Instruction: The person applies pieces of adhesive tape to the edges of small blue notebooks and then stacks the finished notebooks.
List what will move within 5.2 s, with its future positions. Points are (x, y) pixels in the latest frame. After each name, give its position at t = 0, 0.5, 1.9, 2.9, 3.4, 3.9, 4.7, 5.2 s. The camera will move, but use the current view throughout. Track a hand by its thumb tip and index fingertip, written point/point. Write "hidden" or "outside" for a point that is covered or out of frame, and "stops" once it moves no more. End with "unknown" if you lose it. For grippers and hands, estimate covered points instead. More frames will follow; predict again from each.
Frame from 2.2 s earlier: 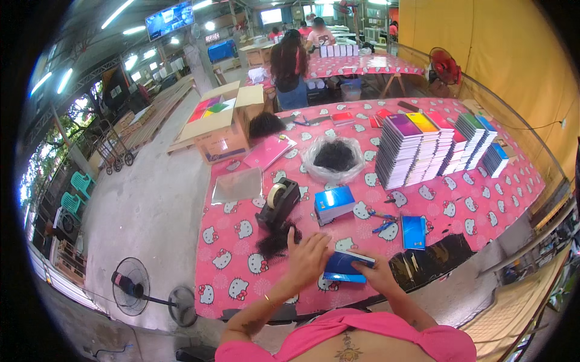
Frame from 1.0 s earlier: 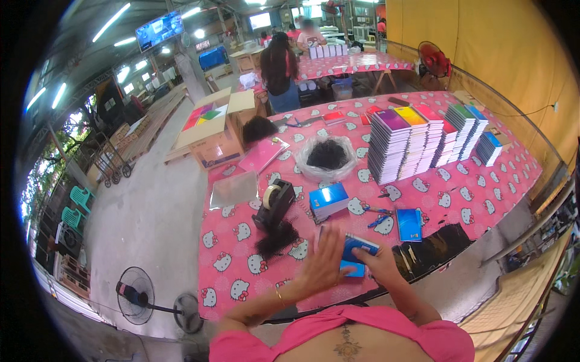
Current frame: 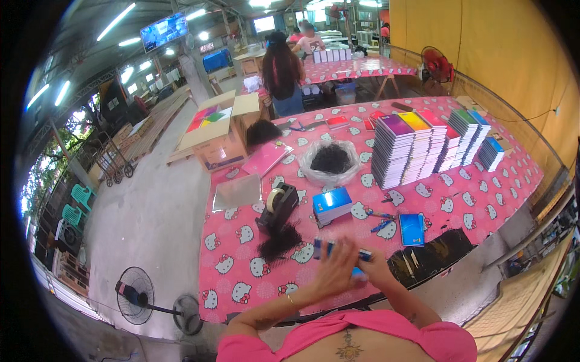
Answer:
small blue notebook: (344, 252) (352, 261) (353, 265) (354, 266) (354, 267) (354, 265) (354, 265) (353, 248)
left hand: (366, 276)/(355, 241) (355, 261)/(356, 252) (355, 264)/(354, 257) (358, 264)/(354, 259) (358, 264)/(355, 259) (358, 266)/(357, 258) (355, 265)/(353, 260) (360, 255)/(359, 252)
right hand: (351, 259)/(347, 250) (352, 264)/(348, 254) (362, 263)/(362, 256) (367, 260)/(364, 257) (367, 259)/(364, 257) (367, 262)/(365, 260) (361, 258)/(368, 257) (357, 259)/(360, 247)

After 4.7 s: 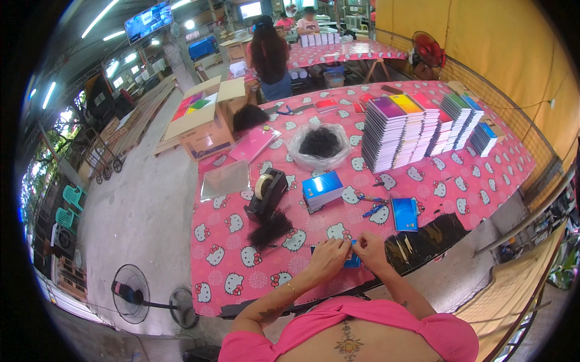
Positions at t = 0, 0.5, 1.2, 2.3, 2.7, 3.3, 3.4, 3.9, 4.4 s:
small blue notebook: (346, 252) (345, 236) (405, 214) stops
small blue notebook: hidden (349, 260) (339, 253) (341, 254) (342, 254) (340, 253) stops
left hand: (347, 252)/(345, 247) (353, 243)/(351, 239) (333, 268)/(341, 258) (294, 242)/(289, 237) (292, 248)/(286, 242) (296, 251)/(294, 245) (309, 251)/(308, 245) (314, 248)/(311, 240) (314, 244)/(311, 240)
right hand: (354, 245)/(360, 244) (350, 246)/(352, 233) (403, 218)/(416, 203) (350, 253)/(353, 244) (349, 254)/(348, 245) (347, 254)/(345, 245) (348, 254)/(345, 246) (347, 252)/(344, 243) (348, 250)/(347, 241)

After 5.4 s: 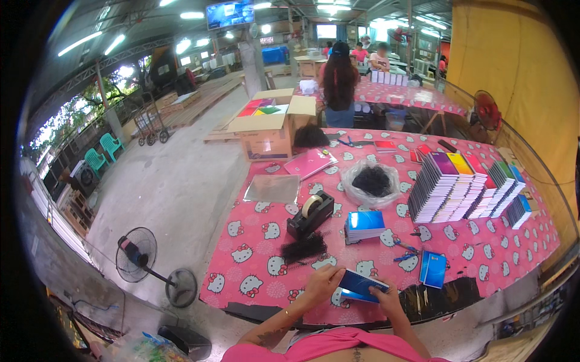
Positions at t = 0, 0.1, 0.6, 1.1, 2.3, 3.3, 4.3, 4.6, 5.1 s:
small blue notebook: (362, 284) (363, 285) (367, 289) (375, 288) (366, 280) (358, 275) (352, 276) (359, 277) (354, 275)
left hand: (344, 272)/(343, 269) (343, 272)/(343, 268) (349, 283)/(351, 275) (358, 284)/(358, 277) (359, 285)/(354, 261) (360, 262)/(345, 226) (369, 287)/(361, 247) (356, 275)/(359, 259) (367, 285)/(369, 275)
right hand: (369, 290)/(371, 280) (370, 290)/(371, 281) (376, 295)/(375, 286) (384, 292)/(381, 283) (370, 282)/(369, 273) (360, 278)/(360, 267) (353, 280)/(365, 249) (351, 282)/(366, 245) (356, 284)/(374, 247)

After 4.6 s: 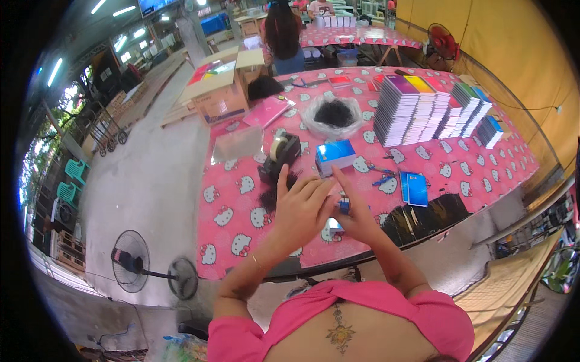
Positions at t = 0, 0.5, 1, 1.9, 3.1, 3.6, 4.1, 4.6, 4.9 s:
small blue notebook: (337, 204) (331, 202) (345, 207) (420, 182) (412, 188) stops
small blue notebook: (337, 224) (337, 224) (337, 224) (352, 216) (346, 219) (344, 225) (344, 207) (349, 205) (344, 206)
left hand: (333, 200)/(331, 182) (347, 208)/(346, 196) (353, 218)/(354, 206) (349, 237)/(355, 227) (342, 238)/(348, 227) (338, 236)/(336, 229) (340, 225)/(345, 212) (336, 202)/(342, 187) (327, 202)/(325, 189)
right hand: (330, 210)/(336, 168) (337, 210)/(344, 167) (368, 212)/(366, 209) (416, 200)/(419, 189) (369, 196)/(361, 194) (357, 239)/(362, 232) (344, 244)/(344, 230) (351, 206)/(356, 191) (349, 207)/(349, 201)

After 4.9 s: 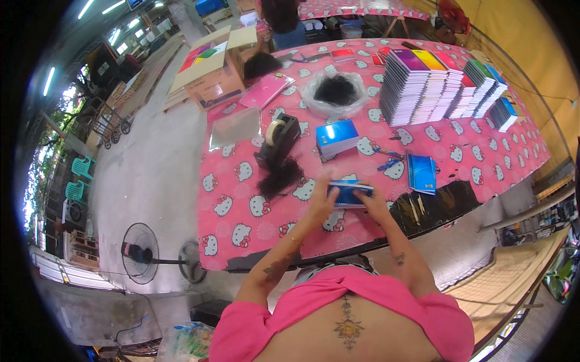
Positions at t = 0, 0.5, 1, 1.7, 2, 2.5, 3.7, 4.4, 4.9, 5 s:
small blue notebook: (349, 193) (350, 192) (335, 195) (308, 212) (318, 212) (331, 201) (345, 210) (324, 199) (335, 200) (339, 199)
left hand: (331, 188)/(329, 174) (304, 187)/(302, 176) (303, 189)/(303, 178) (286, 211)/(286, 198) (297, 212)/(294, 200) (328, 204)/(295, 177) (336, 203)/(336, 197) (324, 204)/(294, 174) (332, 203)/(321, 172) (348, 222)/(333, 186)
right hand: (355, 193)/(355, 186) (357, 191)/(356, 184) (344, 195)/(344, 185) (322, 212)/(323, 204) (332, 210)/(331, 201) (337, 198)/(335, 190) (351, 212)/(350, 200) (322, 202)/(319, 191) (333, 203)/(333, 191) (340, 203)/(340, 191)

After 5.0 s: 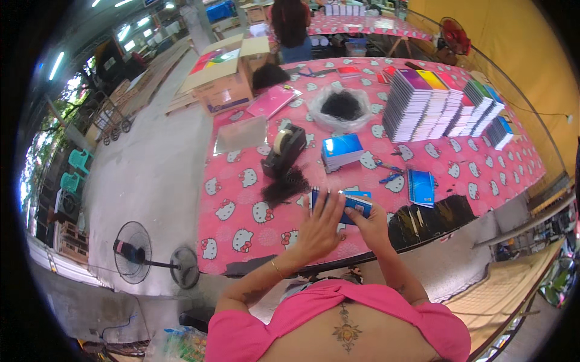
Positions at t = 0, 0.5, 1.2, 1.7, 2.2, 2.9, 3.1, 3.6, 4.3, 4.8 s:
small blue notebook: (344, 206) (366, 209) (343, 205) (349, 216) (376, 208) (418, 184) (422, 182) stops
small blue notebook: (359, 195) (359, 195) (359, 195) (359, 195) (359, 195) (357, 201) (347, 205) (357, 203) (349, 206) (354, 201)
left hand: (352, 229)/(339, 194) (367, 210)/(346, 171) (339, 208)/(335, 193) (349, 216)/(347, 207) (371, 218)/(372, 206) (379, 204)/(380, 190) (351, 219)/(359, 207) (350, 205)/(354, 188) (299, 196)/(296, 188) (327, 191)/(327, 185)
right hand: (345, 211)/(345, 199) (354, 212)/(351, 201) (332, 213)/(341, 177) (338, 222)/(357, 184) (383, 212)/(383, 209) (422, 187)/(425, 174) (424, 190)/(436, 177) (358, 211)/(357, 197) (359, 208)/(356, 200) (363, 204)/(358, 193)

